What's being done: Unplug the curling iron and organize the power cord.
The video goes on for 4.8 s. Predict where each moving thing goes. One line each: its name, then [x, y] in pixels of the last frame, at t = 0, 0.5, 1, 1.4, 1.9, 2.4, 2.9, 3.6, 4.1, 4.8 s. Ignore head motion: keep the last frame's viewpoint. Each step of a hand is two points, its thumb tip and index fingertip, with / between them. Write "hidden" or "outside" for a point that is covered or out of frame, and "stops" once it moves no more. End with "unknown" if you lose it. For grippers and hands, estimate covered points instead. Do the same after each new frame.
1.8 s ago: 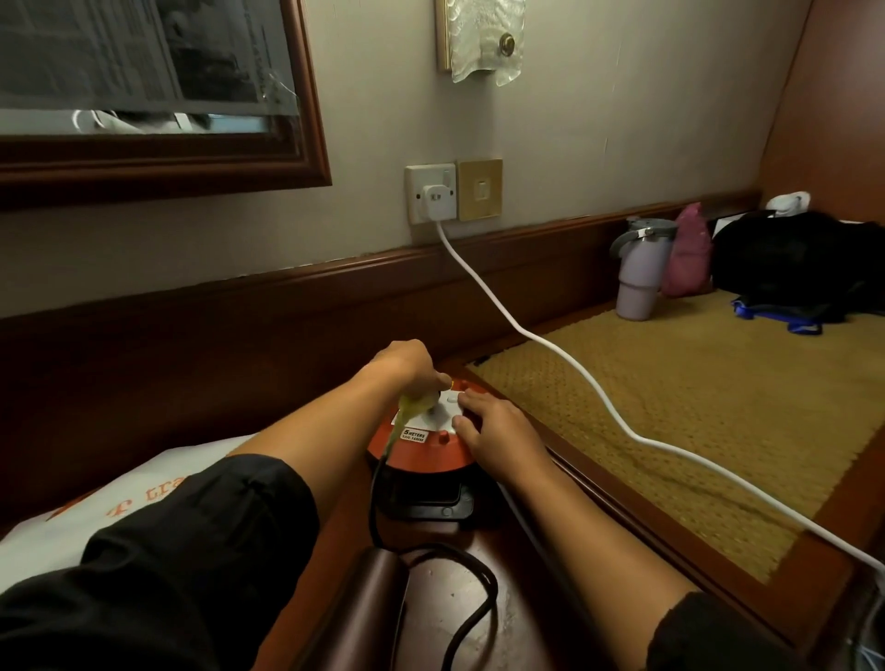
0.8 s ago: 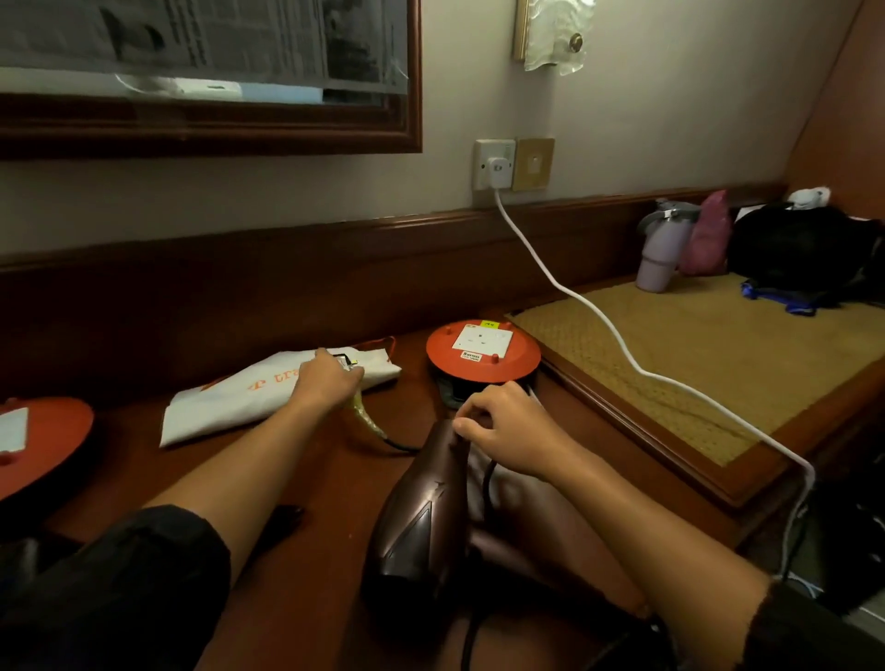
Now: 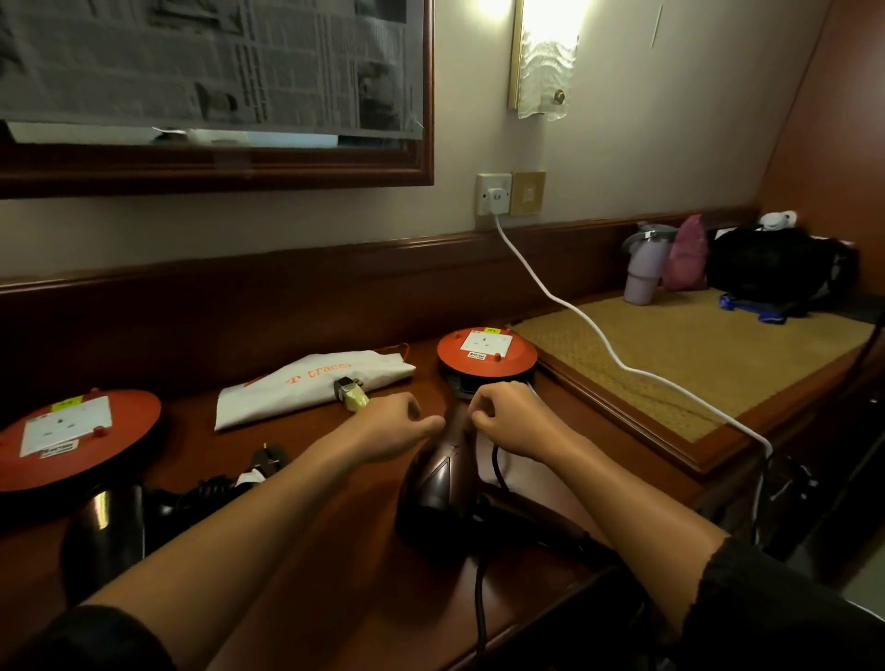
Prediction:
bronze hair dryer (curling iron): [445, 487] [449, 475] [395, 363] [370, 342] [337, 347] [343, 338] [348, 336] [345, 347] [331, 329] [321, 272]
black power cord with yellow-taped plug: [354, 397] [354, 397] [354, 397] [354, 397] [447, 419] [489, 356] [418, 406] [411, 410] [479, 379] [451, 379]
left hand: [444, 417]/[419, 414] [466, 443]/[434, 432] [426, 391]/[402, 305] [392, 368]/[374, 310] [349, 330]/[321, 300] [330, 305]/[304, 293] [335, 291]/[319, 295] [338, 308]/[320, 304] [336, 329]/[328, 292] [331, 312]/[323, 258]
right hand: [477, 412]/[470, 418] [491, 515]/[488, 504] [441, 381]/[427, 362] [402, 349]/[398, 312] [497, 266]/[475, 274] [472, 269]/[431, 274] [384, 317]/[361, 304] [364, 332]/[375, 345] [406, 281]/[412, 299] [362, 284]/[343, 303]

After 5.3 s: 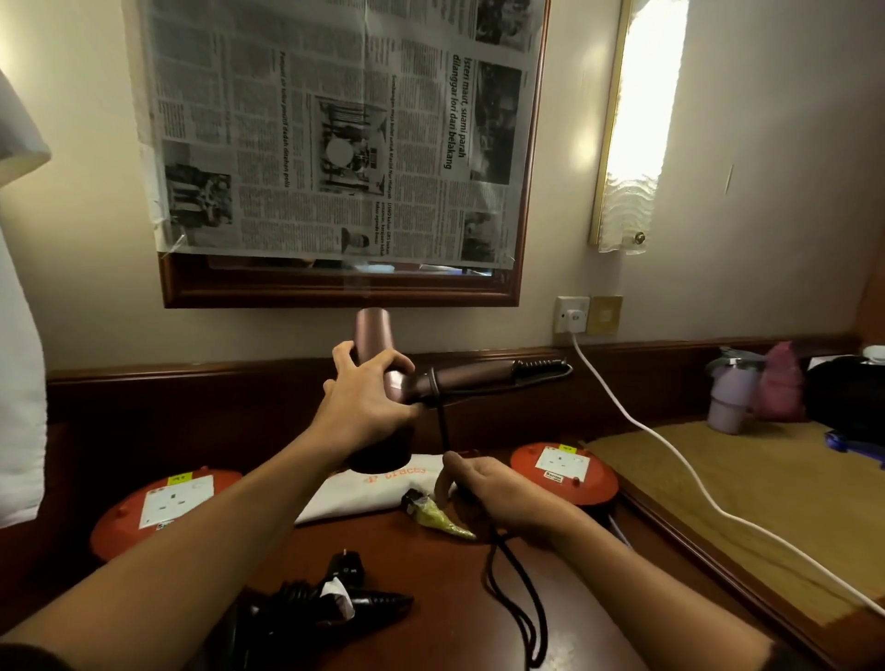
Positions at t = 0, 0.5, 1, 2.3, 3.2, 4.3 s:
bronze hair dryer (curling iron): [398, 387] [412, 410] [430, 411] [411, 414] [384, 387] [426, 419]
black power cord with yellow-taped plug: [495, 540] [520, 521] [557, 470] [489, 523] [477, 485] [515, 527]
left hand: [421, 414]/[412, 374] [432, 447]/[443, 408] [426, 443]/[438, 401] [416, 451]/[439, 416] [396, 409]/[391, 371] [417, 455]/[441, 418]
right hand: [439, 447]/[437, 503] [482, 475]/[491, 451] [480, 405]/[476, 420] [471, 434]/[502, 454] [433, 416]/[420, 448] [467, 408]/[492, 435]

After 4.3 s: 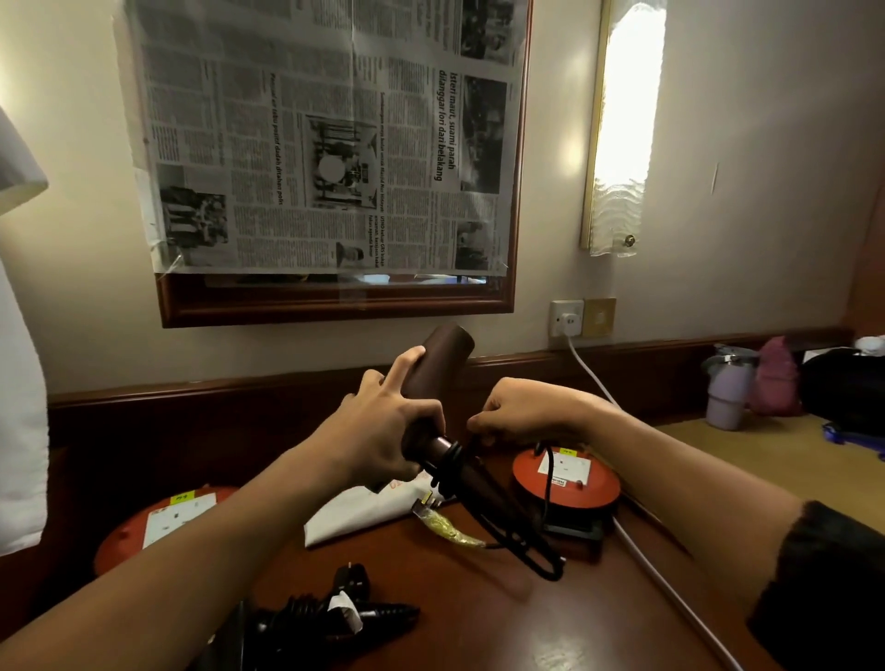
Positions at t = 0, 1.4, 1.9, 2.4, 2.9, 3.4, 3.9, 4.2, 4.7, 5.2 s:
bronze hair dryer (curling iron): [426, 429] [396, 415] [425, 420] [418, 382] [395, 396] [394, 402] [405, 421] [416, 425] [414, 401] [383, 400]
black power cord with yellow-taped plug: [519, 533] [528, 533] [554, 489] [503, 527] [511, 530] [515, 534] [454, 443] [571, 431] [511, 468] [467, 461]
left hand: [418, 465]/[441, 427] [415, 448]/[420, 414] [428, 453]/[442, 413] [415, 423]/[427, 393] [413, 417]/[410, 385] [428, 425]/[419, 393] [424, 462]/[437, 425] [419, 465]/[437, 427] [414, 430]/[419, 392] [400, 423]/[396, 389]
right hand: [467, 417]/[492, 442] [487, 448]/[497, 456] [478, 400]/[488, 430] [453, 417]/[450, 435] [428, 432]/[417, 464] [438, 434]/[466, 481] [478, 431]/[508, 446] [475, 400]/[497, 423] [468, 408]/[455, 426] [447, 430]/[440, 472]

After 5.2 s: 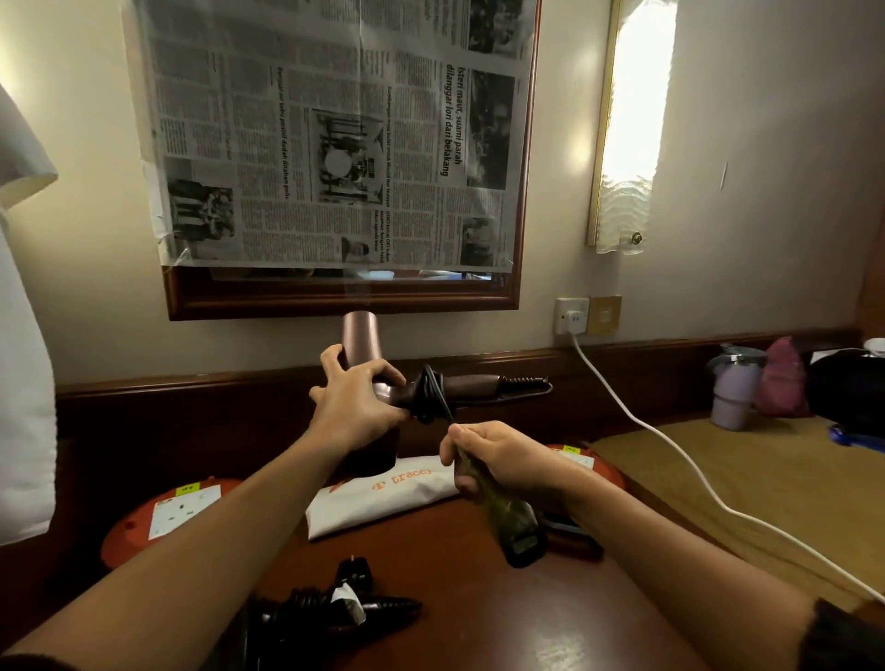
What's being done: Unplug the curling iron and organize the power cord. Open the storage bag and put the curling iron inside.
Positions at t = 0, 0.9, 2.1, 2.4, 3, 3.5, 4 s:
bronze hair dryer (curling iron): [387, 394] [445, 519] [479, 561] [479, 563] [468, 571] stops
black power cord with yellow-taped plug: [470, 457] [490, 502] [514, 556] [505, 549] [517, 561] stops
white cloth drawstring storage bag: [387, 495] [387, 495] [387, 495] [387, 495] [387, 495] [391, 474] [377, 464]
left hand: [404, 417]/[400, 384] [489, 529]/[468, 503] [505, 551]/[465, 504] [493, 544]/[463, 503] [383, 470]/[374, 461] [382, 483]/[364, 467] [361, 474]/[359, 466]
right hand: [451, 425]/[444, 466] [496, 534]/[504, 539] [527, 549]/[526, 526] [519, 536]/[517, 514] [449, 454]/[447, 443] [418, 465]/[417, 447] [408, 480]/[414, 467]

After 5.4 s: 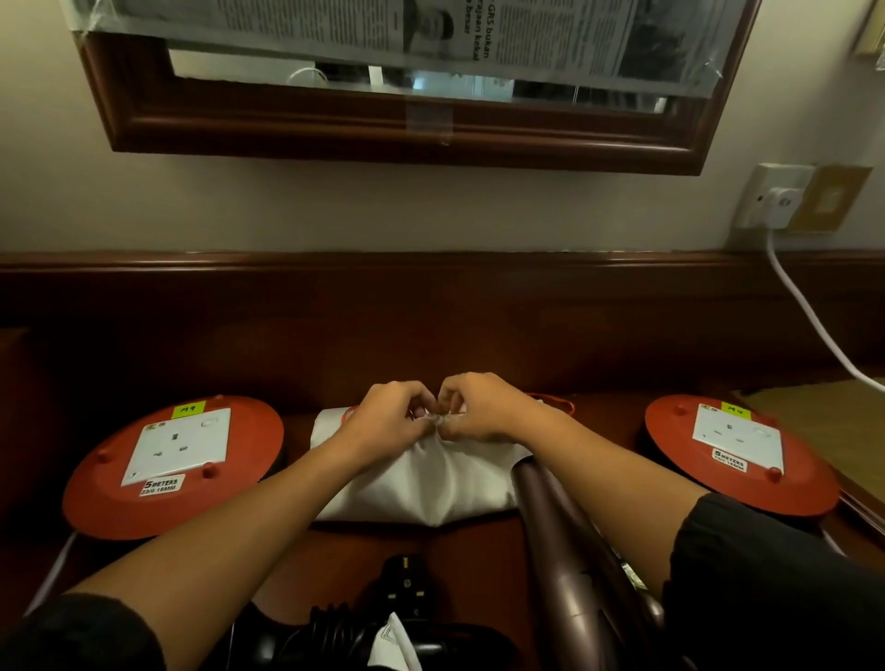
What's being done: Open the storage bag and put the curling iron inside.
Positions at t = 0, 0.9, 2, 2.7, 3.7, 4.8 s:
bronze hair dryer (curling iron): [581, 588] [581, 588] [581, 588] [581, 588] [579, 589] [569, 566]
black power cord with yellow-taped plug: [636, 578] [636, 578] [636, 578] [636, 578] [637, 584] [678, 614]
white cloth drawstring storage bag: [431, 470] [422, 466] [430, 448] [429, 449] [462, 465] [447, 468]
left hand: [435, 420]/[439, 412] [406, 399]/[398, 404] [364, 375]/[317, 409] [351, 397]/[369, 355] [390, 465]/[402, 427] [395, 469]/[445, 377]
right hand: [434, 426]/[438, 413] [431, 408]/[467, 418] [515, 393]/[533, 398] [529, 415]/[528, 404] outside/[609, 552] [643, 639]/[596, 568]

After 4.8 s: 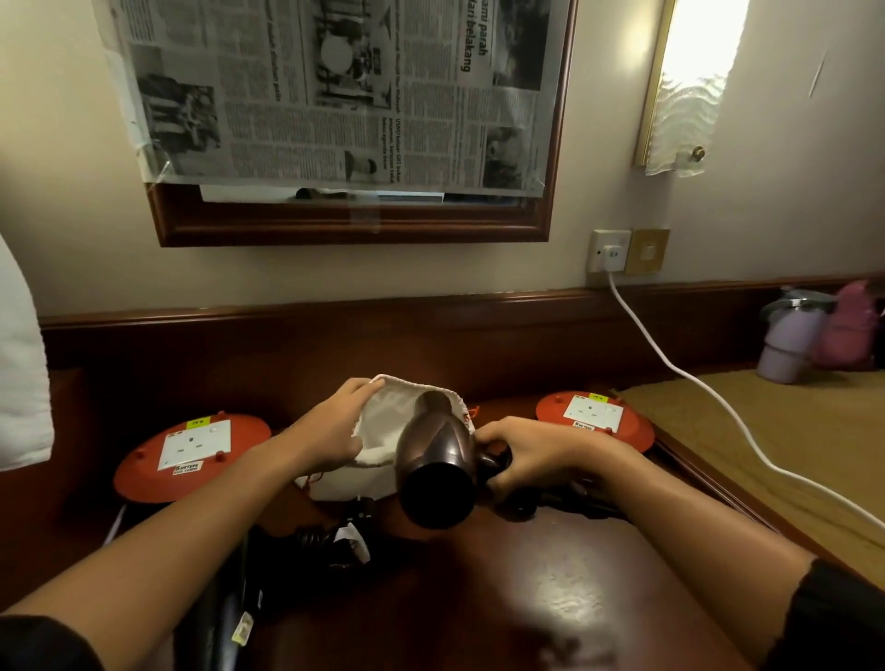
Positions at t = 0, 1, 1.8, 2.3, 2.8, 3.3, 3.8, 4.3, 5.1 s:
bronze hair dryer (curling iron): [442, 463] [417, 476] [426, 487] [426, 487] [400, 465] [388, 461] [385, 440] [410, 477] [434, 517]
black power cord with yellow-taped plug: [509, 491] hidden [408, 453] stops
white cloth drawstring storage bag: [384, 436] [385, 438] [404, 440] [394, 439] [371, 432] [372, 428] [387, 451] [400, 433] [422, 457]
left hand: [350, 437]/[381, 378] [374, 499]/[403, 430] [354, 482]/[402, 448] [361, 489]/[402, 449] [348, 489]/[389, 427] [339, 483]/[375, 423] [332, 492]/[372, 403] [362, 466]/[376, 404] [467, 550]/[435, 453]
right hand: [481, 496]/[464, 472] [398, 480]/[436, 475] [491, 482]/[485, 475] [457, 498]/[449, 469] [422, 483]/[422, 460] [417, 480]/[421, 458] [428, 450]/[433, 443] [453, 453]/[460, 444] [543, 457]/[554, 472]

